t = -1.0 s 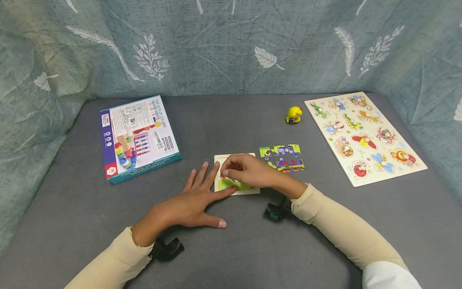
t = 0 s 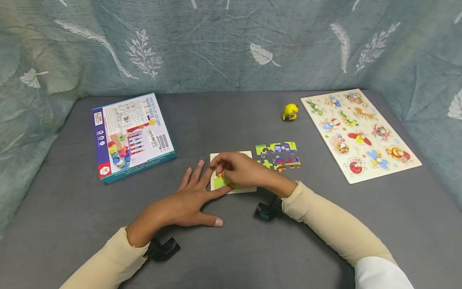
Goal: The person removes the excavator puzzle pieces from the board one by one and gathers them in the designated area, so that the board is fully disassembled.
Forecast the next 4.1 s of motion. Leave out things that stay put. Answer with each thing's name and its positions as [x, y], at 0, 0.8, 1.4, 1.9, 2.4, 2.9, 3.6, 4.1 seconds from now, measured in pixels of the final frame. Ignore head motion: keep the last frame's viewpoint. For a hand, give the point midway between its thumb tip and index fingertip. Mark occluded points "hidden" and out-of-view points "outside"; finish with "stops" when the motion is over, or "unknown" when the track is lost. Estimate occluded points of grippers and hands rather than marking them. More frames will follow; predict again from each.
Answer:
green and blue corner puzzle piece: [221, 181] [221, 181] [221, 180] [222, 176] [232, 176] [253, 170] [263, 173] [267, 183]
right hand: [209, 170] [211, 171] [211, 174] [210, 165] [221, 166] [241, 161] [250, 166] [255, 174]

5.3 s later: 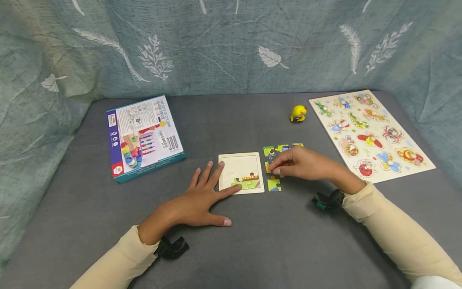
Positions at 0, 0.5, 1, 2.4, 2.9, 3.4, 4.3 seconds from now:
left hand: [227, 201] [236, 196] [242, 200] stops
right hand: [262, 171] [254, 169] [242, 167] [227, 167] [226, 168] [227, 172] [229, 178]

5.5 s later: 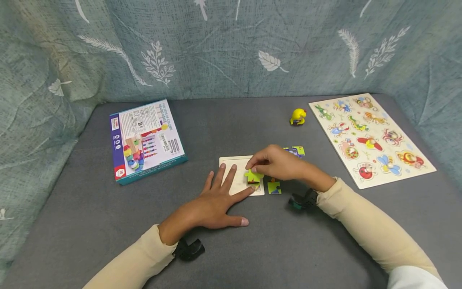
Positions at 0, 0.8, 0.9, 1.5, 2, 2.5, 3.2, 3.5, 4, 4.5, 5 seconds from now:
green edge puzzle piece: [253, 176] [271, 169] [274, 169] [283, 172] [290, 178] [291, 185] stops
right hand: [241, 170] [258, 162] [260, 162] [269, 166] [276, 171] [275, 178] [277, 177] [277, 176] [265, 172] [252, 170] [244, 171]

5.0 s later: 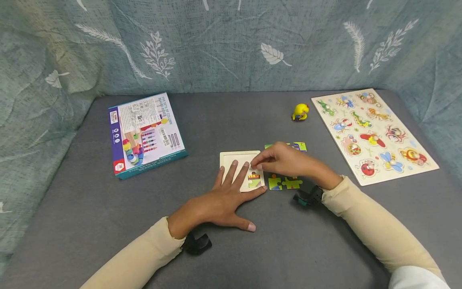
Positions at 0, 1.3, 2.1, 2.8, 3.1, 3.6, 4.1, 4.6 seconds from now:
green and orange corner puzzle piece: [254, 180] [254, 180] [254, 180] [254, 180] [254, 180] [254, 181] [255, 177] [265, 174]

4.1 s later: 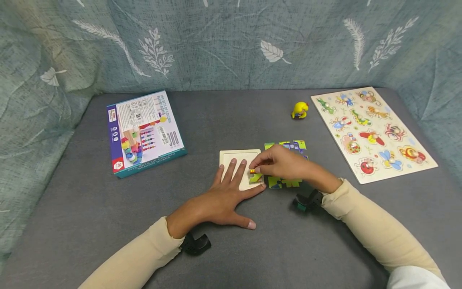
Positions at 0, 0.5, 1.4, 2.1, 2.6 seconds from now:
green and orange corner puzzle piece: [255, 176] [264, 172] [292, 172] [305, 177] [309, 180]
right hand: [244, 170] [253, 165] [277, 163] [293, 168] [296, 171]

